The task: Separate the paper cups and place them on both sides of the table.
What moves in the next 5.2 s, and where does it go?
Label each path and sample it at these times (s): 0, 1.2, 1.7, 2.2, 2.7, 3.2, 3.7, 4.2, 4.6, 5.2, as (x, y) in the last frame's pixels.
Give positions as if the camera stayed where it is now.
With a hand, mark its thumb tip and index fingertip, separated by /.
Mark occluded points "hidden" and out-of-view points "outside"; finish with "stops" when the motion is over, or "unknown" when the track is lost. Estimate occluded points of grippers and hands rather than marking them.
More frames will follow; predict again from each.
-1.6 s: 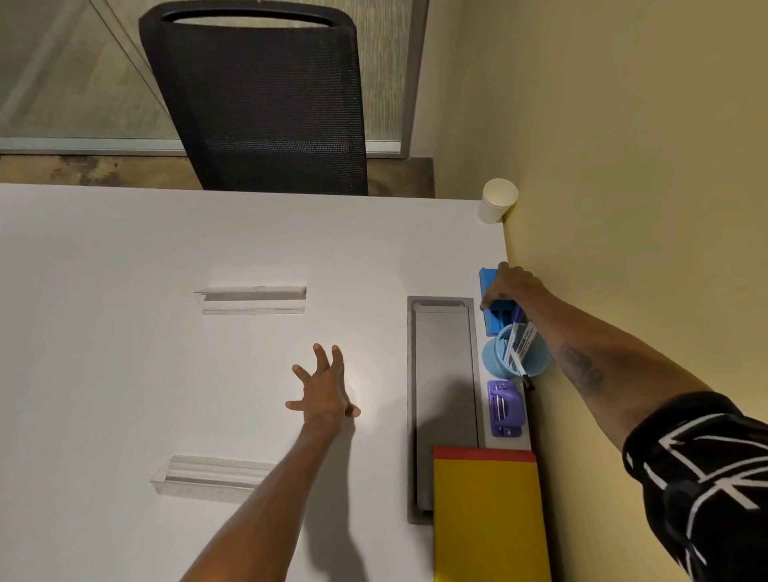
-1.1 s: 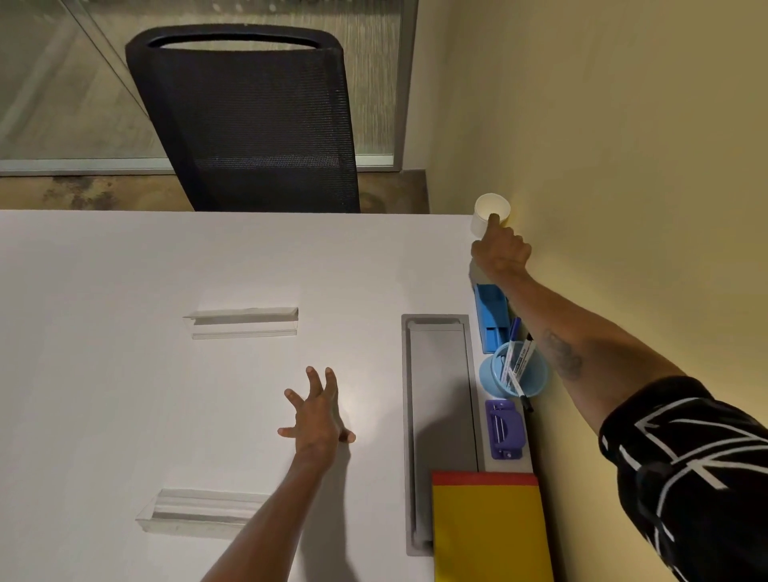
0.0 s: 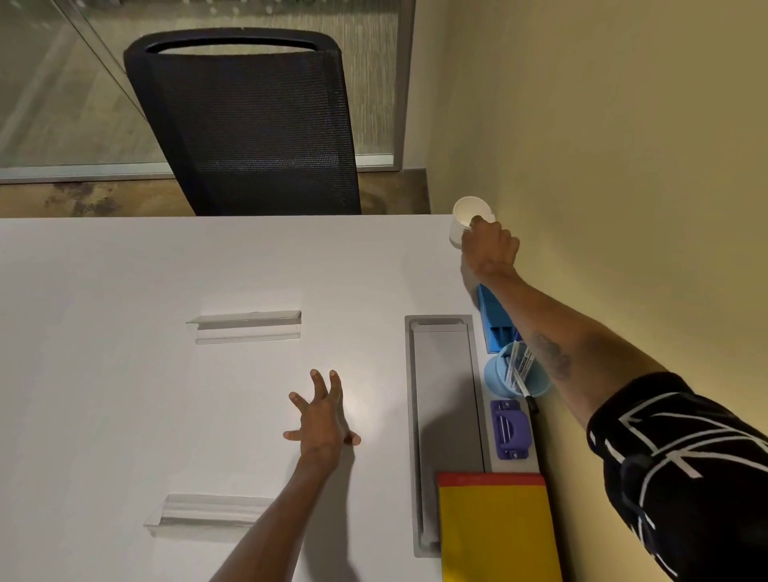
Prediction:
white paper cup: (468, 223) (403, 367) (369, 474) (346, 548) outside outside outside outside outside hidden
left hand: (361, 444)/(333, 376) (384, 451)/(347, 382) (401, 507)/(360, 446) outside/(330, 514) outside outside outside outside outside unknown
right hand: (475, 235)/(478, 230) (407, 370)/(411, 356) (362, 481)/(366, 470) (359, 544)/(351, 540) outside outside outside outside outside unknown

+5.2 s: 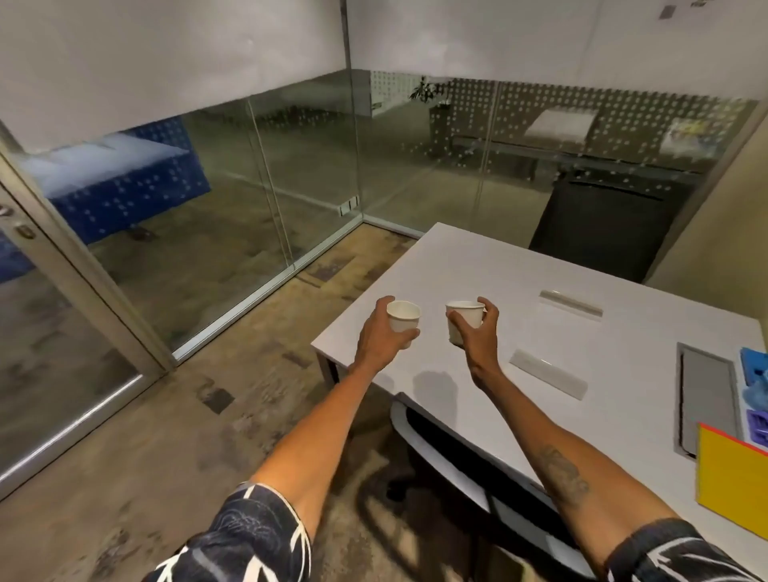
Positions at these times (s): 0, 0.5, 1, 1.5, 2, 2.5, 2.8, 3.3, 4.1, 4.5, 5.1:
white paper cup: (403, 319) (342, 289) (332, 238) (335, 206) (338, 186) (392, 180) (425, 179) (470, 198) (510, 225) (512, 237) (517, 249)
white paper cup: (463, 320) (401, 286) (385, 247) (382, 227) (376, 215) (421, 214) (449, 214) (481, 233) (503, 262) (498, 277) (503, 294)
left hand: (419, 330)/(393, 299) (357, 296)/(337, 276) (338, 245)/(329, 227) (338, 212)/(337, 199) (337, 190)/(343, 179) (389, 184)/(400, 175) (421, 183)/(434, 175) (463, 201)/(481, 195) (501, 225)/(521, 226) (501, 237)/(525, 238) (503, 248)/(529, 250)
right hand: (450, 312)/(478, 298) (382, 278)/(415, 265) (364, 239)/(393, 236) (361, 216)/(385, 218) (356, 201)/(376, 205) (405, 197)/(424, 206) (433, 195)/(450, 205) (467, 209)/(483, 223) (497, 234)/(507, 249) (493, 247)/(502, 263) (497, 264)/(505, 281)

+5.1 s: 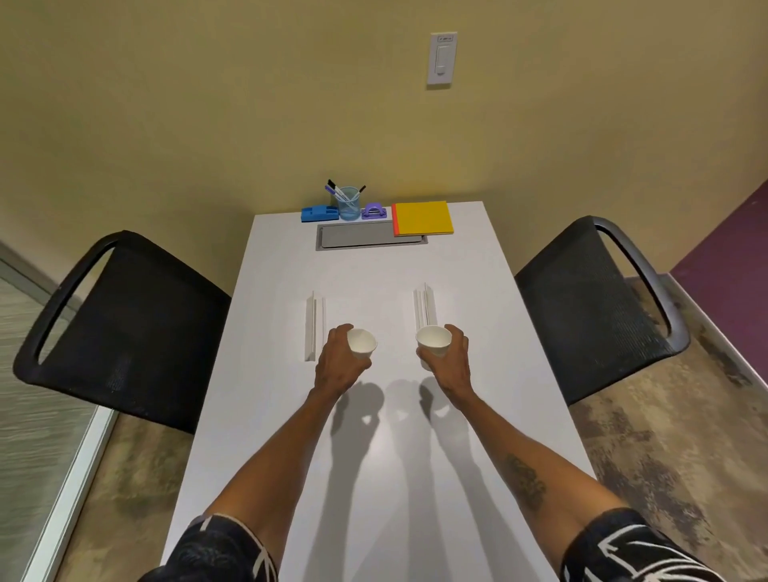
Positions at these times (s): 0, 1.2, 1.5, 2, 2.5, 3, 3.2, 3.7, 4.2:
white paper cup: (360, 344) (371, 354) (369, 355) (364, 356) (354, 358) (311, 373) (297, 377) (295, 379) (301, 372)
white paper cup: (433, 342) (437, 361) stops
left hand: (367, 362)/(352, 330) (374, 369)/(364, 341) (373, 371)/(363, 342) (365, 373)/(357, 344) (358, 373)/(347, 342) (318, 388)/(306, 356) (301, 394)/(292, 361) (301, 392)/(289, 366) (301, 379)/(288, 361)
right hand: (420, 349)/(444, 329) (428, 364)/(445, 344) (424, 365)/(440, 345) (424, 366)/(440, 343) (418, 361)/(432, 336) (360, 376)/(362, 362) (330, 385)/(325, 375) (306, 392)/(303, 373) (308, 389)/(306, 366)

